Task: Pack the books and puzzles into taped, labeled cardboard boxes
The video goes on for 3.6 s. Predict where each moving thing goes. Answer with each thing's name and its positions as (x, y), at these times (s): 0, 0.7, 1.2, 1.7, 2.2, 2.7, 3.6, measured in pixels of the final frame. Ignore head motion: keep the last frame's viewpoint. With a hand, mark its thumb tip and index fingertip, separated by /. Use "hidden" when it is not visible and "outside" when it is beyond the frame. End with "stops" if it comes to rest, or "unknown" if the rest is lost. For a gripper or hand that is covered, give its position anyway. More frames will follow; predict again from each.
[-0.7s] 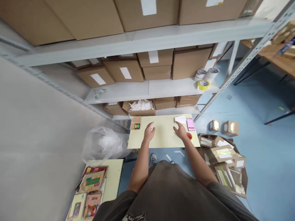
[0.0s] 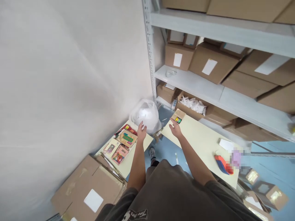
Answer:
white foam wrapping sheet: hidden hidden (150, 116) (142, 118) (146, 116) (188, 122) (188, 138)
left hand: (146, 125)/(143, 121) (146, 119)/(145, 117) (151, 118)/(149, 116) (143, 116)/(142, 119) (150, 116)/(150, 117) (187, 127)/(185, 128) (176, 126)/(175, 124)
right hand: (170, 125)/(169, 118) (148, 118)/(149, 115) (150, 118)/(151, 116) (147, 117)/(150, 113) (146, 117)/(146, 116) (187, 125)/(187, 122) (207, 149)/(209, 148)

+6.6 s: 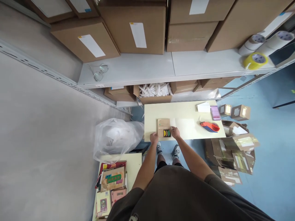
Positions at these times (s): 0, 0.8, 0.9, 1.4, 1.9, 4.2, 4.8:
small brown puzzle box with colorful picture: (164, 128) (164, 128) (164, 128) (176, 125) (178, 126) (149, 112) (152, 114)
white foam wrapping sheet: (177, 128) (176, 129) (176, 128) (180, 127) (179, 127) (149, 112) (152, 114)
left hand: (159, 134)/(158, 132) (161, 132)/(160, 131) (162, 131)/(161, 130) (182, 135)/(184, 134) (173, 135)/(172, 128) (144, 114)/(144, 111) (137, 133)/(135, 129)
right hand: (170, 129)/(171, 126) (165, 133)/(165, 130) (165, 131)/(165, 130) (178, 127)/(180, 131) (184, 128)/(185, 128) (154, 111)/(154, 110) (155, 123)/(153, 118)

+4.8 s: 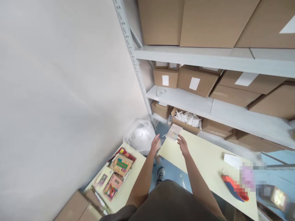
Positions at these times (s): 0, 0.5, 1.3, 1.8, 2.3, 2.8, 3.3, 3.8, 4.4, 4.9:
cardboard box with white labels: (76, 210) (76, 210) outside outside outside outside outside outside outside outside
left hand: (160, 138)/(160, 135) (143, 165)/(142, 159) outside outside outside outside outside outside outside outside
right hand: (177, 139)/(177, 135) (157, 157)/(155, 149) outside outside outside/(106, 220) outside outside outside outside outside

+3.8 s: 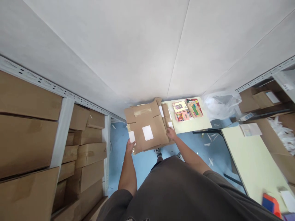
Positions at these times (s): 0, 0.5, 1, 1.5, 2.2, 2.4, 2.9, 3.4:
cardboard box with white labels: (147, 129) (150, 127) (149, 128) (152, 130) (234, 115) (258, 119) outside outside
flattened cardboard box with torn label: (161, 117) (163, 123) (163, 123) (163, 123) (163, 123) (163, 123) (163, 123) hidden
left hand: (137, 140)/(134, 138) (138, 141)/(137, 135) (141, 143)/(138, 134) (146, 150)/(142, 135) (221, 145)/(209, 116) (232, 137)/(222, 112) (253, 120)/(250, 110) (277, 128)/(276, 124)
right hand: (167, 134)/(165, 129) (166, 136)/(164, 129) (166, 137)/(163, 130) (168, 134)/(168, 125) (218, 129)/(214, 119) (238, 135)/(235, 126) (290, 160)/(292, 155) outside

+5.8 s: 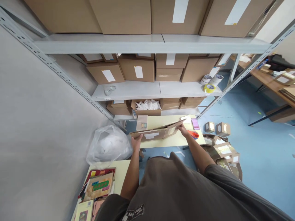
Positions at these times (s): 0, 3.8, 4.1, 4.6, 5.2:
cardboard box with white labels: (157, 131) (164, 129) (165, 129) (166, 129) (168, 128)
left hand: (142, 134)/(137, 133) (150, 136)/(150, 136) (150, 136)/(148, 138) (147, 132)/(147, 137) (156, 130)/(151, 123)

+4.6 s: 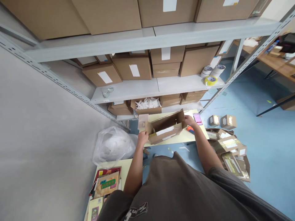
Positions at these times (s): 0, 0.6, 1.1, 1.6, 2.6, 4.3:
left hand: (147, 132)/(147, 137) (156, 129)/(151, 122) (155, 121)/(153, 124) (153, 121)/(153, 123) (156, 123)/(151, 120) (161, 136)/(159, 128)
right hand: (182, 121)/(184, 121) (186, 120)/(188, 121) (183, 123)/(184, 122) (182, 130)/(183, 126) (179, 133)/(177, 126) (176, 129)/(178, 121)

